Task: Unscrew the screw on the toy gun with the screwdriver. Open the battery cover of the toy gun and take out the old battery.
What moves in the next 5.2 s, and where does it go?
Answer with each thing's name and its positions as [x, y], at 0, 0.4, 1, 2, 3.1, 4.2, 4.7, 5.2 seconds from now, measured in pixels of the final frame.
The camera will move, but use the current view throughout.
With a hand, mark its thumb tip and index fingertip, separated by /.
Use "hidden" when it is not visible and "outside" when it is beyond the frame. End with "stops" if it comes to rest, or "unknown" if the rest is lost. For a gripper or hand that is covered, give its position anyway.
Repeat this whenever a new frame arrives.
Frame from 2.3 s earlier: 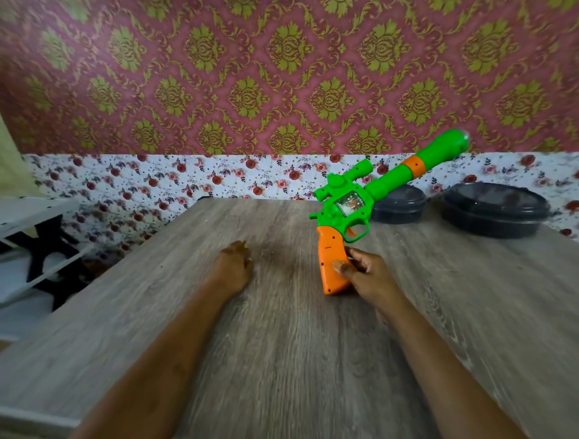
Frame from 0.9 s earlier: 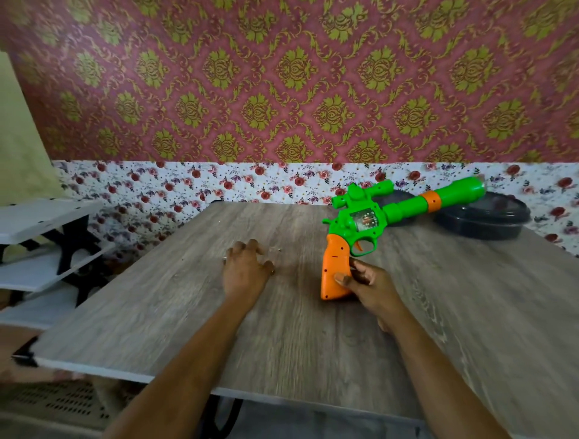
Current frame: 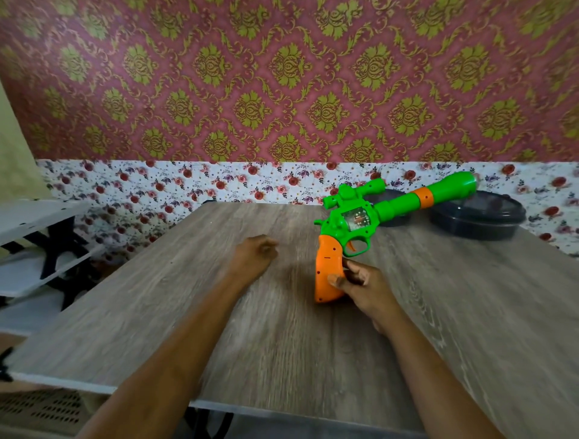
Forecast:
green and orange toy gun: [369, 216] [355, 205] [375, 210] [379, 221] stops
yellow screwdriver: [244, 258] [244, 258] [244, 258] [244, 258] [278, 222] [325, 256] stops
orange battery cover: [327, 274] [320, 274] [318, 276] [304, 242] [299, 247] stops
left hand: [273, 248]/[279, 243] [325, 269]/[322, 255] [325, 268]/[330, 251] [293, 246]/[294, 246] [262, 208]/[265, 206] [325, 259]/[328, 246] [330, 260]/[321, 248] [335, 261]/[323, 252]
right hand: [327, 276]/[327, 255] [324, 278]/[321, 256] [338, 257]/[343, 240] [343, 261]/[349, 245] [345, 259]/[349, 242] [353, 253]/[350, 242] stops

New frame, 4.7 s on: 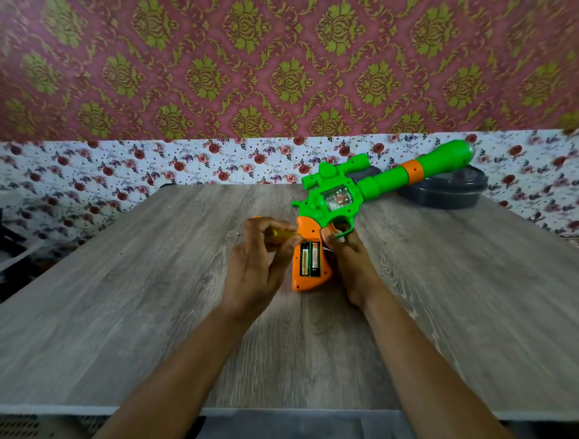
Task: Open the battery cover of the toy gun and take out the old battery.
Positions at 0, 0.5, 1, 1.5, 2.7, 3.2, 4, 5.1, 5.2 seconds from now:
yellow screwdriver: [283, 234] [287, 236] [265, 229] [274, 245] [198, 288] [237, 220] [272, 242] [305, 310] [272, 285]
AA battery: [315, 258] [316, 258] [316, 253] [315, 252] [250, 250] stops
left hand: [294, 237]/[283, 223] [300, 237]/[286, 228] [251, 208]/[244, 217] [289, 234]/[291, 219] [243, 249]/[240, 246] [238, 217]/[241, 220] [271, 220]/[266, 223] [320, 323]/[310, 303] [293, 281]/[290, 268]

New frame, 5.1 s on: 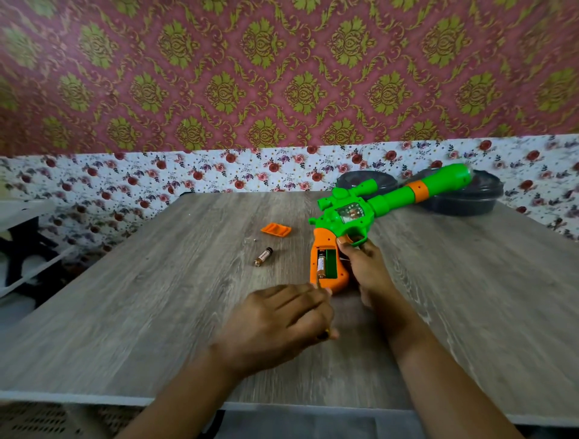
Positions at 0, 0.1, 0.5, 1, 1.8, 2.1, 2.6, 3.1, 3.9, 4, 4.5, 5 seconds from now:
green and orange toy gun: [364, 210] [362, 209] [361, 206] [369, 200] [380, 200] [380, 202] [372, 196] [360, 189] [347, 188] [360, 189] [391, 197] [379, 223]
yellow screwdriver: [322, 312] [293, 288] [306, 261] [285, 282] [267, 245] [237, 231] [231, 232] [267, 297] [261, 301] [263, 301] [254, 269] [258, 277]
AA battery: [321, 264] [321, 266] [319, 265] [305, 255] [284, 240] [250, 238] [241, 249] stops
AA battery: hidden hidden hidden hidden [325, 260] [325, 260] [321, 262] [317, 262] [300, 268] [301, 267] [292, 253] hidden
left hand: [336, 324]/[327, 305] [312, 285]/[308, 272] [334, 276]/[323, 257] [325, 263]/[315, 249] [284, 251]/[273, 253] [249, 241]/[237, 243] [238, 238]/[238, 243] [293, 268]/[304, 266] [290, 275]/[300, 267] [292, 269]/[299, 264] [277, 249]/[283, 248] [281, 254]/[280, 260]
right hand: [335, 240]/[334, 233] [334, 240]/[333, 233] [335, 239]/[333, 229] [337, 236]/[340, 226] [345, 233]/[349, 224] [345, 235]/[349, 225] [339, 233]/[342, 225] [325, 236]/[329, 219] [320, 232]/[322, 226] [329, 235]/[330, 226] [347, 236]/[349, 226] [345, 239]/[346, 240]

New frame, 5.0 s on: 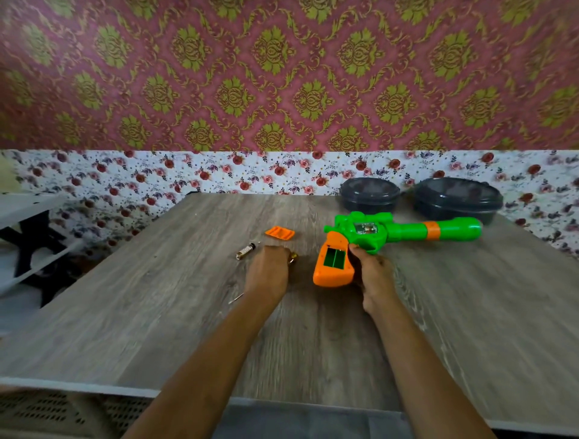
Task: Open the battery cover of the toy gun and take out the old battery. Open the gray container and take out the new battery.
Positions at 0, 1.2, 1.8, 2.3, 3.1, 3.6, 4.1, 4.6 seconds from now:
green and orange toy gun: [380, 232] [351, 242] [339, 256] [336, 271] [332, 268] stops
yellow screwdriver: [262, 280] [208, 246] [202, 257] stops
large translucent gray container: [457, 208] [457, 208] [457, 208] [457, 208] [457, 208] [463, 213] [503, 288] [516, 316]
large dark gray lid: [459, 191] [459, 191] [459, 191] [459, 191] [459, 191] [472, 194] [536, 258] [578, 303]
left hand: [285, 258]/[283, 263] [211, 259]/[214, 252] [233, 243]/[237, 227] [317, 307]/[316, 274] [459, 236]/[456, 207] [456, 215]/[454, 200] [524, 291]/[524, 271] outside
right hand: [347, 245]/[348, 246] [326, 268]/[325, 269] [321, 284]/[320, 285] [344, 299]/[358, 317] [495, 277]/[516, 265] [495, 278]/[518, 261] [533, 343]/outside [540, 368]/outside

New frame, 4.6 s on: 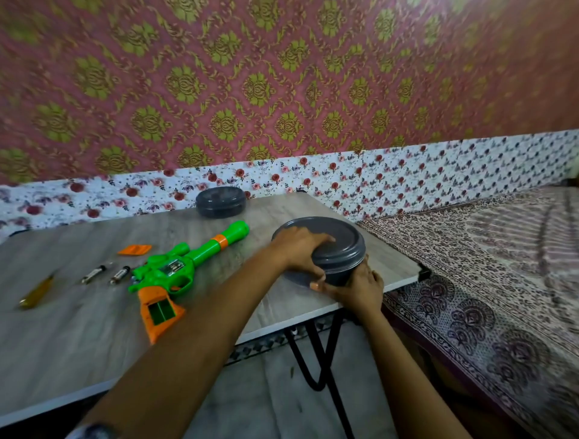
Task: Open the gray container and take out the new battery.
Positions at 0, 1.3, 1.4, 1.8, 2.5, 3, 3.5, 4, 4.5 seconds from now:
AA battery: [120, 274] [120, 274] [120, 274] [120, 274] [120, 274] [120, 274] [119, 271] [118, 268] [163, 227]
large translucent gray container: [321, 262] [319, 259] [317, 259] [319, 260] [330, 252] stops
large dark gray lid: [319, 240] [283, 206] [285, 208] [288, 216] stops
left hand: [325, 271]/[334, 234] [270, 210]/[262, 205] [272, 214]/[266, 210] [274, 222]/[267, 218] [197, 213]/[202, 218] [76, 265]/[76, 264] [121, 271]/[105, 272] [103, 270]/[99, 269] [155, 231]/[153, 233]
right hand: [310, 283]/[356, 248] [357, 239]/[365, 234] [358, 239]/[363, 234] [359, 239]/[362, 232] [254, 219]/[257, 204] [122, 256]/[130, 242] [127, 273]/[136, 260] [127, 269]/[135, 251] [184, 238]/[202, 228]

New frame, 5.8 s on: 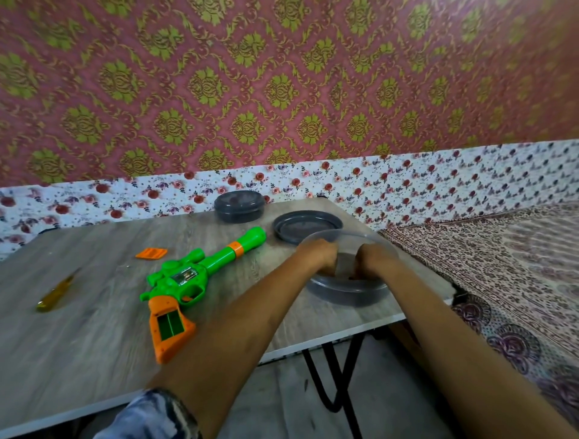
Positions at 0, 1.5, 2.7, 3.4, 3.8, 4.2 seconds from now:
large translucent gray container: [348, 270] [344, 271] [345, 279] stops
large dark gray lid: [308, 225] [328, 167] [346, 249] [344, 250] stops
left hand: [337, 266]/[328, 260] [296, 183]/[294, 175] [313, 239]/[308, 243] [313, 244]/[308, 248] [312, 243]/[306, 248] [315, 255]/[313, 247]
right hand: [352, 261]/[359, 264] [390, 254]/[383, 245] [377, 247]/[371, 254] [375, 250]/[377, 249] [375, 248]/[377, 250] [363, 264]/[385, 243]

